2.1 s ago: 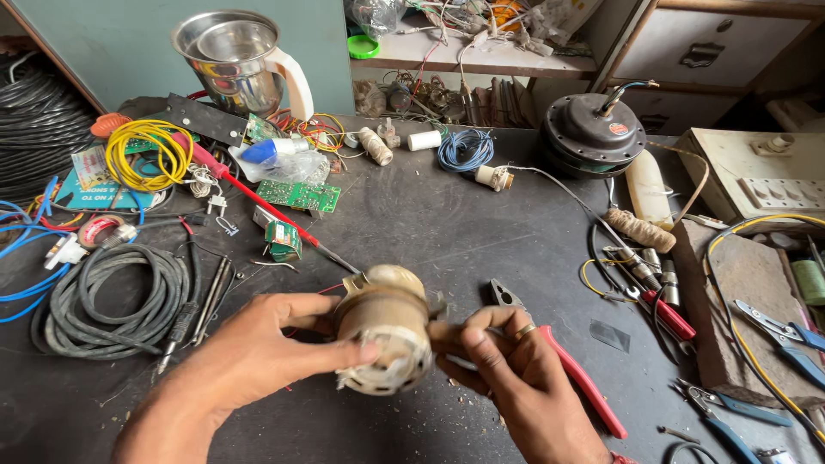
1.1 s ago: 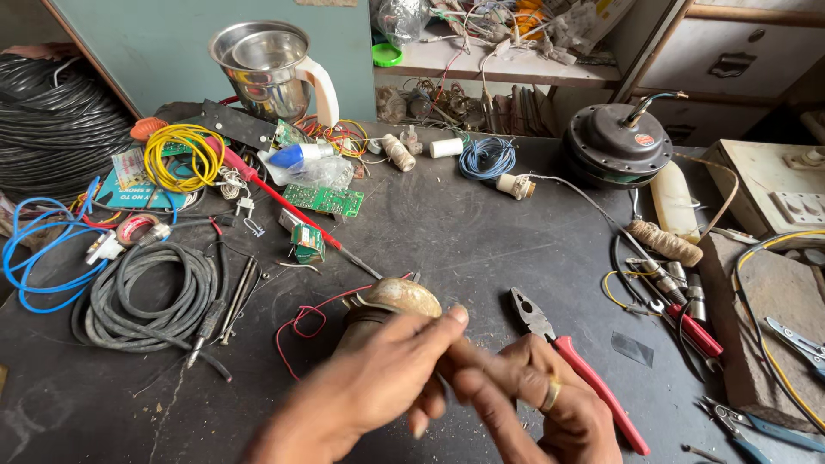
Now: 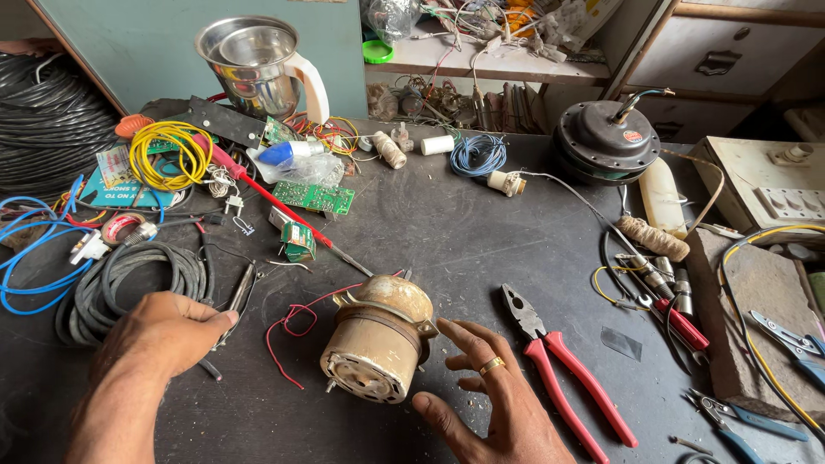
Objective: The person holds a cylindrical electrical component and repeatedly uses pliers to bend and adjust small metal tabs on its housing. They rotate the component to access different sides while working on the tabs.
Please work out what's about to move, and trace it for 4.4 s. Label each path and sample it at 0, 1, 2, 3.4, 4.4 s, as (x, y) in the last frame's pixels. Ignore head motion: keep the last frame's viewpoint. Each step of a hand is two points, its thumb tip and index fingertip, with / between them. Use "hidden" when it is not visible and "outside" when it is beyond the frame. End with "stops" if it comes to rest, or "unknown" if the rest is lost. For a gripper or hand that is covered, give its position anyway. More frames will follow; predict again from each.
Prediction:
beige cylindrical motor: (378, 338) (378, 338) (457, 360) (424, 312) (418, 328)
long steel bolt: (237, 298) (485, 313) (513, 301) (550, 331) (523, 330)
left hand: (235, 318)/(217, 322) (399, 405)/(342, 292) (471, 419)/(441, 307) (421, 357)/(380, 273) (431, 376)/(389, 282)
right hand: (420, 404)/(444, 327) (497, 332)/(478, 327) (521, 321)/(488, 316) (562, 327)/(582, 306) (534, 329)/(549, 304)

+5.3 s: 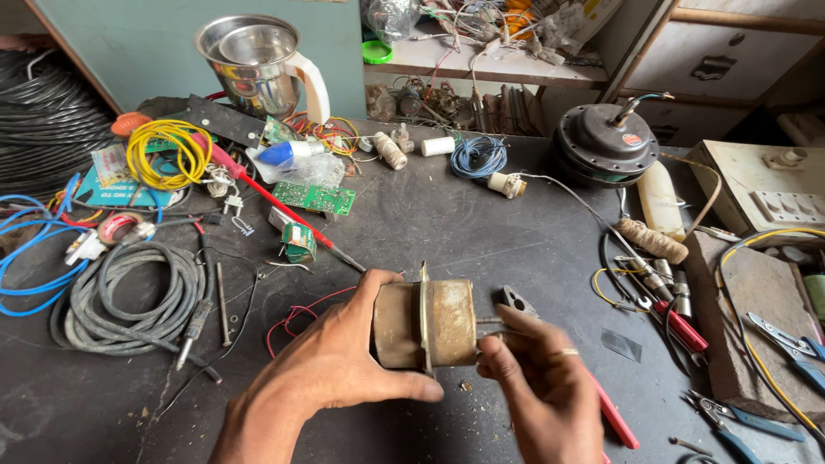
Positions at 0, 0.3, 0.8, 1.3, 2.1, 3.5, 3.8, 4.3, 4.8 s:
beige cylindrical motor: (424, 324) (428, 323) (435, 328) (453, 331) (443, 331) (442, 322) (436, 321) (444, 311) (489, 333)
red-handled pliers: (534, 329) (534, 329) (534, 329) (534, 329) (534, 329) (540, 359) (555, 351) (555, 359) (555, 359)
left hand: (436, 395)/(401, 277) (440, 392)/(393, 286) (439, 391)/(389, 282) (452, 398)/(418, 288) (441, 386)/(394, 310) (455, 366)/(394, 296) (455, 365)/(386, 305) (478, 336)/(394, 338) (512, 397)/(451, 372)
right hand: (493, 350)/(501, 319) (480, 361)/(499, 332) (503, 329)/(490, 339) (524, 321)/(510, 340) (513, 325)/(496, 327) (530, 402)/(519, 370) (541, 366)/(545, 345) (482, 391)/(515, 309) (539, 356)/(534, 323)

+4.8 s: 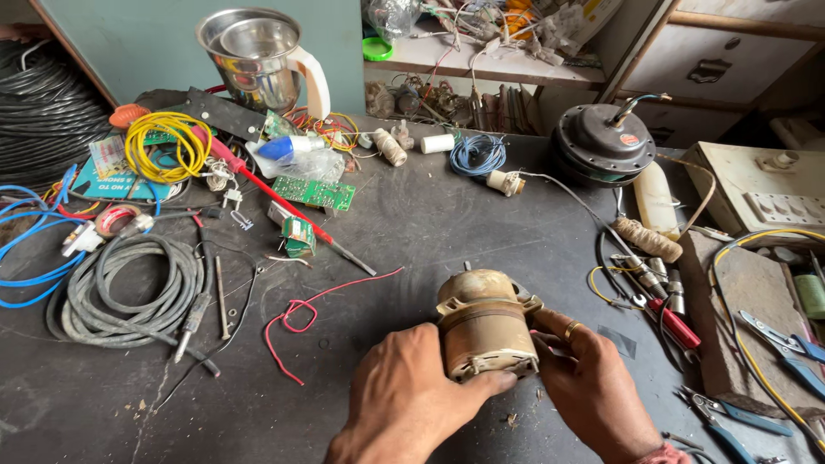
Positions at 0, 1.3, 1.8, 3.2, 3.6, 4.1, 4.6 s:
beige cylindrical motor: (485, 325) (484, 311) (472, 289) stops
small metal nut: hidden (473, 355) hidden (451, 317) (458, 318) (501, 327) (532, 334)
left hand: (507, 386)/(448, 362) (394, 242)/(495, 290) (482, 319)/(455, 281) (380, 222)/(471, 248) (377, 222)/(480, 247) (407, 246)/(527, 256) (479, 336)/(441, 236)
right hand: (533, 349)/(529, 317) (546, 345)/(540, 335) (522, 332)/(518, 306) (509, 332)/(517, 308) (503, 336)/(517, 309) (491, 358)/(493, 332) (520, 339)/(520, 316)

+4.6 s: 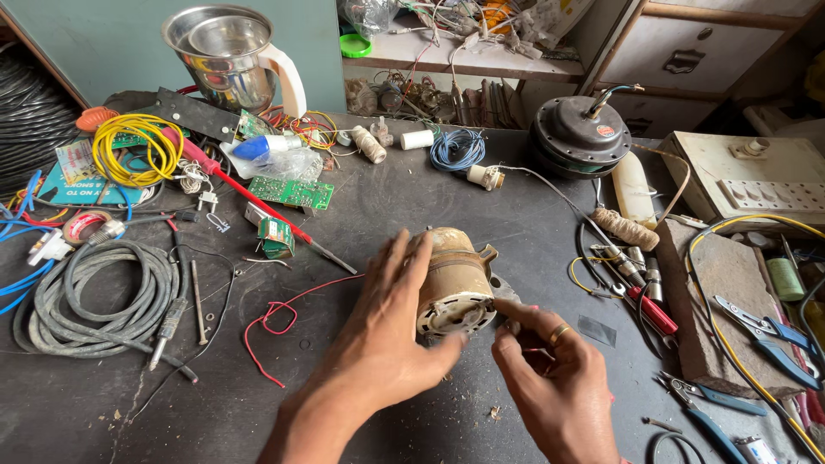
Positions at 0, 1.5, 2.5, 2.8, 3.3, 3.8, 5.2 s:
beige cylindrical motor: (451, 281) (445, 302) (451, 304) (452, 305) (453, 303) (458, 307) (461, 305)
small metal nut: (511, 326) (501, 297) hidden hidden hidden hidden hidden
left hand: (457, 330)/(415, 230) (557, 409)/(540, 332) (472, 372)/(462, 261) (474, 373)/(460, 263) (475, 369)/(463, 263) (483, 372)/(466, 265) (476, 374)/(470, 282)
right hand: (498, 332)/(499, 309) (515, 313)/(506, 299) (514, 314)/(515, 292) (512, 316)/(514, 295) (546, 285)/(502, 329) (554, 294)/(508, 358) (533, 292)/(516, 315)

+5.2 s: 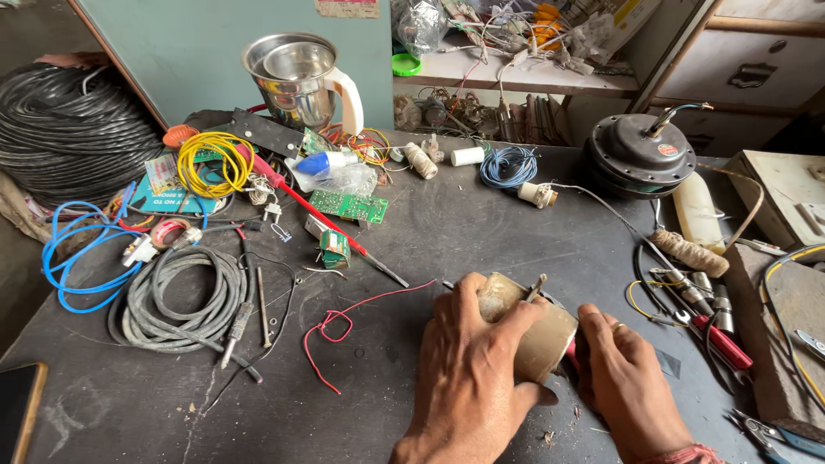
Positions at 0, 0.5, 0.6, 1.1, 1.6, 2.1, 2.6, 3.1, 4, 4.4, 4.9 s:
beige cylindrical motor: (522, 326) (518, 327) (520, 328) (520, 328) (520, 328) (528, 329) (474, 339) (499, 312) (446, 321) (452, 307) (439, 336)
long steel bolt: (262, 307) (262, 307) (262, 307) (270, 296) (423, 310) (612, 326) (560, 329) (576, 330) (538, 329) (520, 328) (516, 339)
left hand: (537, 397)/(533, 304) (538, 371)/(519, 298) (445, 285)/(442, 270) (271, 319)/(255, 311) (540, 341)/(548, 326) (567, 376)/(488, 267) (515, 387)/(436, 272) (517, 355)/(457, 260) (427, 336)/(422, 273) (472, 350)/(422, 261) (444, 374)/(425, 286)
right hand: (593, 317)/(573, 340) (602, 298)/(586, 353) (610, 306)/(576, 354) (581, 296)/(572, 327) (574, 346)/(557, 327) (618, 316)/(590, 326) (567, 321)/(539, 324) (581, 318)/(542, 322) (547, 336)/(508, 334) (529, 350)/(497, 335) (526, 366)/(510, 338)

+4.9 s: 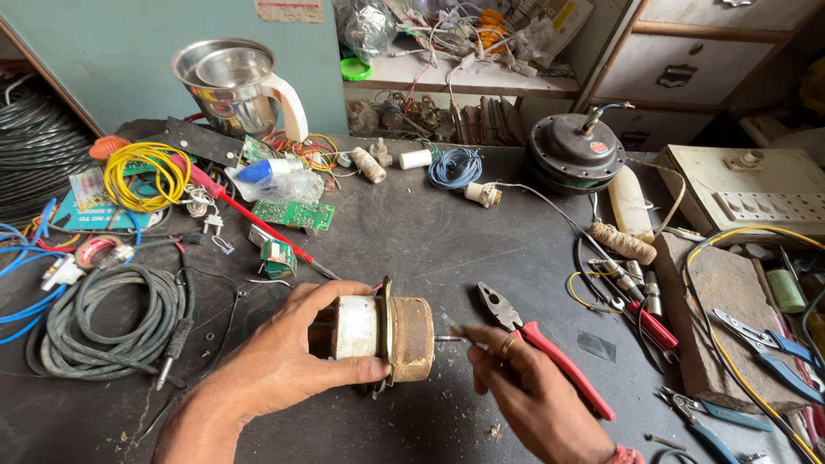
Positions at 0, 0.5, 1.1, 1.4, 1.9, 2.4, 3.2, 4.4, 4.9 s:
beige cylindrical motor: (383, 335) (382, 344) (381, 345) (389, 347) (404, 353) (401, 351) (411, 354) (429, 364) (436, 357)
left hand: (387, 374)/(369, 286) (370, 384)/(380, 302) (369, 382)/(381, 301) (375, 389)/(386, 303) (388, 387)/(389, 294) (381, 385)/(380, 289) (389, 390)/(386, 290) (416, 415)/(389, 317) (431, 437)/(391, 333)
right hand: (470, 359)/(457, 331) (470, 363)/(458, 328) (464, 358)/(459, 325) (477, 354)/(466, 318) (473, 341)/(482, 360) (476, 346)/(467, 366) (495, 351)/(512, 379) (488, 324)/(490, 362) (453, 368)/(465, 312)

